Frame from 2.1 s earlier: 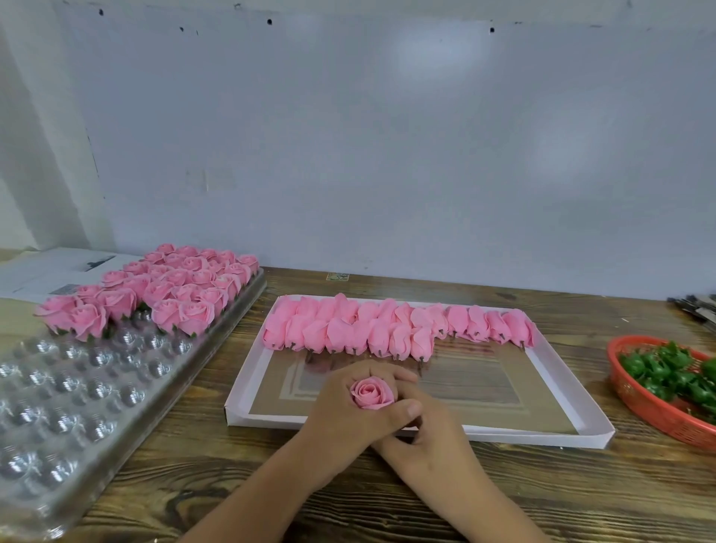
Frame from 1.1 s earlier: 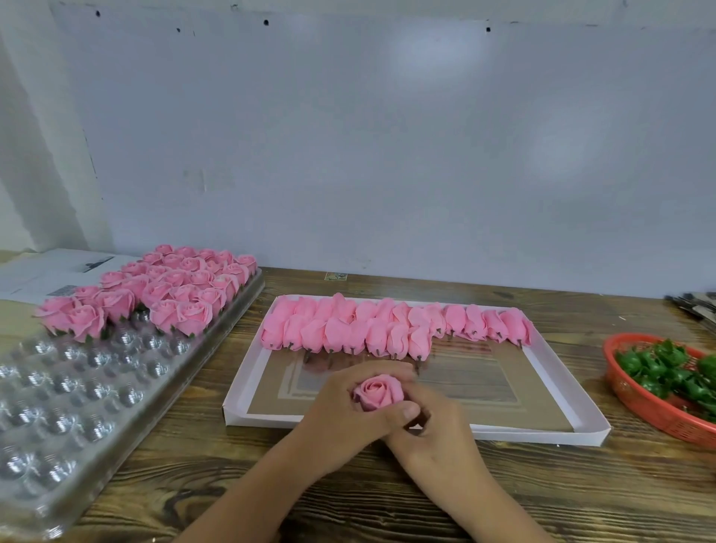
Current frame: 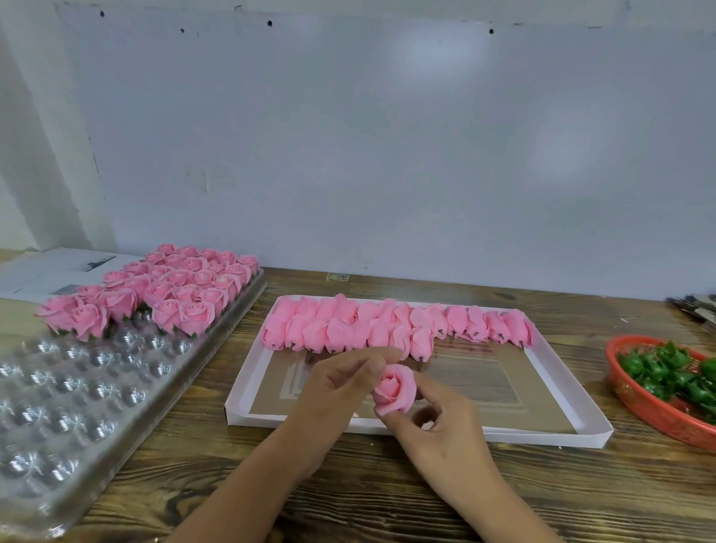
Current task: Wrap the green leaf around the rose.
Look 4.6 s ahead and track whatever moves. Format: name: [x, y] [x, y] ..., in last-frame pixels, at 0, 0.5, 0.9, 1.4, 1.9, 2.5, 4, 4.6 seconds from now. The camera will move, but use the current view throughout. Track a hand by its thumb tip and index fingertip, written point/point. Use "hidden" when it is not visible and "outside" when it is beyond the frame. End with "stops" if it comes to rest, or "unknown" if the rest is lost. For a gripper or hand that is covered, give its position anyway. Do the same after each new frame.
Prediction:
pink foam rose: [394, 390] [403, 381] [394, 390] [398, 383] [403, 369] [387, 374] [132, 303] [142, 303]
left hand: [385, 352]/[404, 350] [390, 358]/[404, 348] [396, 365]/[411, 358] [387, 361]/[404, 349] [418, 401]/[410, 349] [408, 391]/[405, 357] [150, 319]/[137, 303] [153, 320]/[134, 326]
right hand: [379, 405]/[373, 377] [385, 399]/[382, 370] [381, 405]/[373, 375] [384, 404]/[379, 372] [395, 396]/[395, 360] [381, 398]/[388, 368] [412, 384]/[408, 362] [415, 389]/[405, 365]

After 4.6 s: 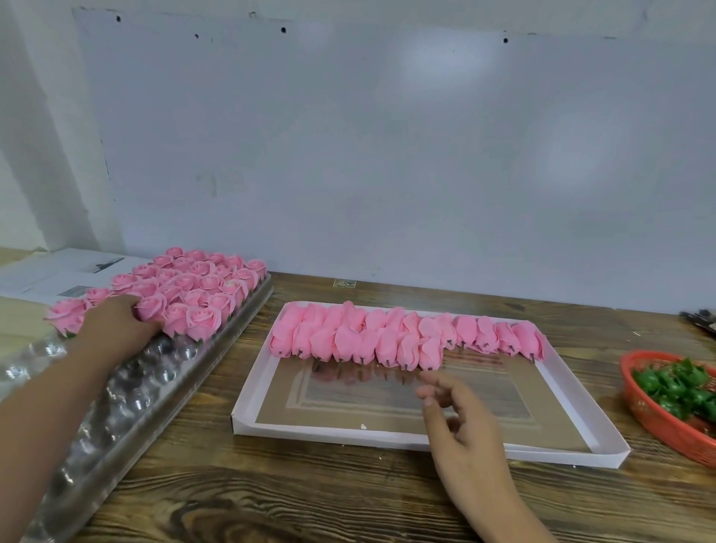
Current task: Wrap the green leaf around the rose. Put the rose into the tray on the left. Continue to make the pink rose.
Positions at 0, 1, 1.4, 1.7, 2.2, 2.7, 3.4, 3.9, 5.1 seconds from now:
pink foam rose: [431, 354] [431, 354] [431, 354] [431, 354] [431, 354] [431, 354] [429, 358] [430, 356] [375, 385]
left hand: [160, 324]/[140, 329] [158, 324]/[135, 336] [151, 327]/[138, 334] [162, 325]/[146, 330] [323, 362]/[331, 354] [396, 434]/[385, 434] [394, 439]/[391, 436] [397, 441]/[395, 436] [416, 377]/[410, 382]
right hand: [425, 403]/[417, 377] [429, 409]/[417, 379] [428, 406]/[416, 376] [429, 406]/[417, 378] [426, 405]/[415, 379] [435, 401]/[423, 378] [434, 366]/[442, 376] [427, 366]/[432, 373] [379, 389]/[373, 404]

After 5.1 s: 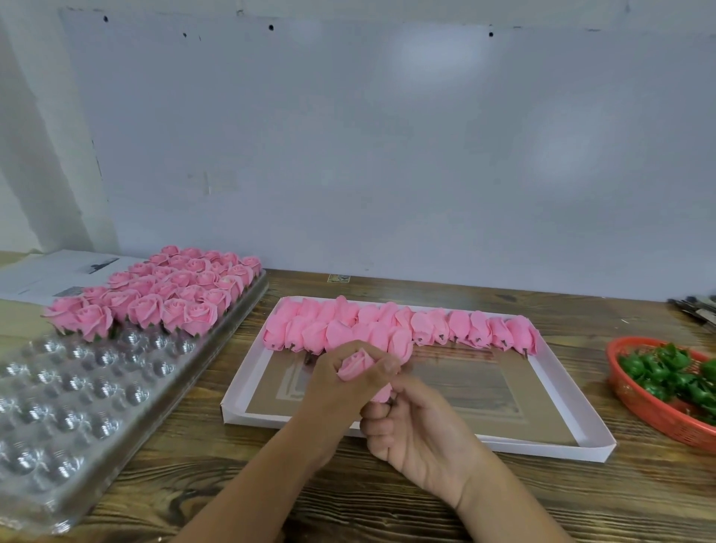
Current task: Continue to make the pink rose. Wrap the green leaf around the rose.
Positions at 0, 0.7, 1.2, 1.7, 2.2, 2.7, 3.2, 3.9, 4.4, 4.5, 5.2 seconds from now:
pink foam rose: [365, 374] [358, 379] [364, 391] [371, 392] [368, 392] [374, 392] [365, 385] stops
green plastic leaf calyx: hidden hidden hidden hidden hidden hidden hidden hidden [665, 353] [668, 345] [443, 349]
left hand: [403, 365]/[399, 370] [362, 343]/[372, 367] [359, 351]/[362, 384] [360, 350]/[364, 383] [359, 351]/[367, 380] [362, 351]/[367, 379] [348, 349]/[346, 385] stops
right hand: [368, 377]/[363, 392] [370, 372]/[361, 379] [372, 371]/[362, 386] [374, 373]/[364, 389] [371, 374]/[363, 388] [379, 371]/[368, 390] [534, 336]/[520, 329] [659, 383]/[647, 381] [652, 374]/[670, 385] [635, 360]/[664, 372] [437, 343]/[437, 369]

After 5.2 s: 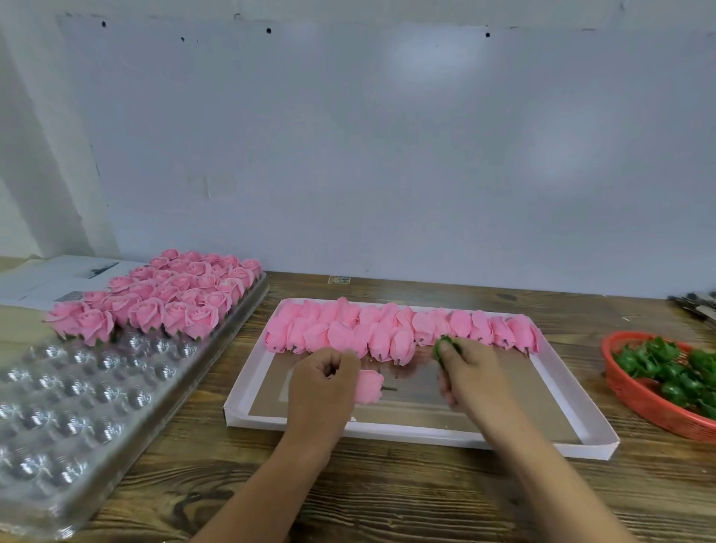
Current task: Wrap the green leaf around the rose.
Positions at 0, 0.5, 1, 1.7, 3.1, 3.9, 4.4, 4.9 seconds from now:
pink foam rose: [368, 386] [376, 391] [367, 384] [364, 382] [383, 369] [401, 360] [404, 372] [379, 390]
green plastic leaf calyx: [445, 348] [407, 387] [389, 382] [384, 382] [404, 367] [419, 379] [408, 396] hidden
left hand: [350, 351]/[353, 384] [360, 354]/[368, 384] [344, 349]/[350, 382] [347, 349]/[359, 381] [388, 366]/[386, 355] [410, 378]/[390, 342] [409, 385]/[397, 368] [409, 377]/[417, 370]
right hand: [439, 343]/[439, 369] [402, 386]/[401, 409] [384, 393]/[376, 362] [383, 392]/[378, 359] [406, 377]/[402, 357] [398, 381]/[401, 356] [385, 402]/[376, 377] [374, 417]/[361, 400]

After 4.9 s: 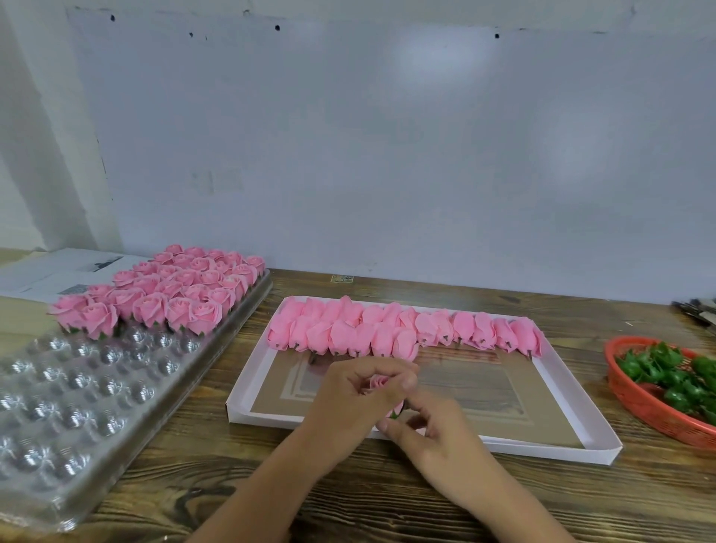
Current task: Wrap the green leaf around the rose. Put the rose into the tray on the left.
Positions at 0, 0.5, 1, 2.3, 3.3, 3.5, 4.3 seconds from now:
pink foam rose: [383, 390] [396, 390] [399, 391] [403, 370] [128, 266] [102, 288] [136, 316]
left hand: [414, 377]/[421, 371] [401, 354]/[418, 344] [420, 385]/[423, 353] [416, 391]/[414, 352] [162, 275]/[143, 269] [128, 303]/[114, 302] [149, 338]/[119, 344]
right hand: [377, 417]/[364, 399] [387, 411]/[371, 400] [386, 403]/[369, 389] [393, 395]/[384, 376] [401, 411]/[397, 353] [402, 412]/[393, 355] [398, 413]/[387, 359]

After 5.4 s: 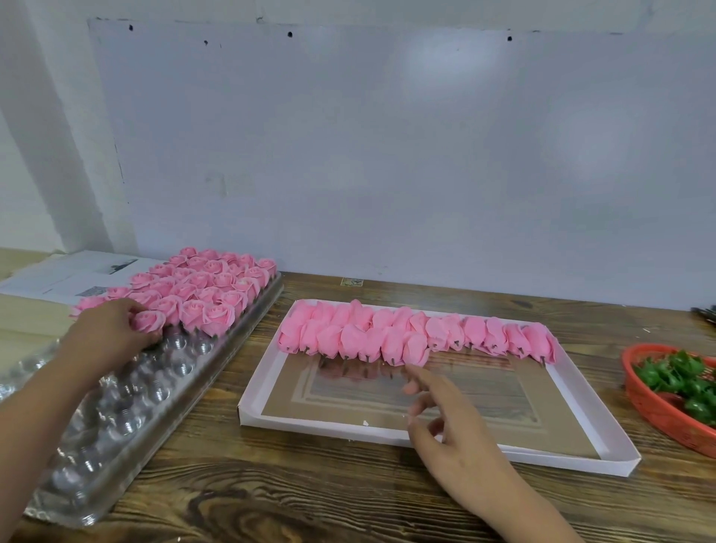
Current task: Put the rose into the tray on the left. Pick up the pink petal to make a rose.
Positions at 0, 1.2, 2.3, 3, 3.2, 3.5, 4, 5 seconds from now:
pink foam rose: [415, 349] [415, 349] [414, 346] [431, 356] [430, 360] [410, 380] [406, 395] [399, 392]
left hand: [160, 338]/[143, 315] [205, 327]/[201, 317] [393, 435]/[399, 430] [402, 438]/[403, 421] [416, 390]/[417, 397] [442, 394]/[438, 378] [427, 412]/[421, 377] [411, 399]/[410, 373]
right hand: [413, 419]/[398, 365] [429, 406]/[411, 382] [408, 353]/[416, 362] [430, 361]/[429, 360] [431, 373]/[432, 369] [417, 391]/[395, 378] [413, 394]/[388, 404] [396, 405]/[392, 376]

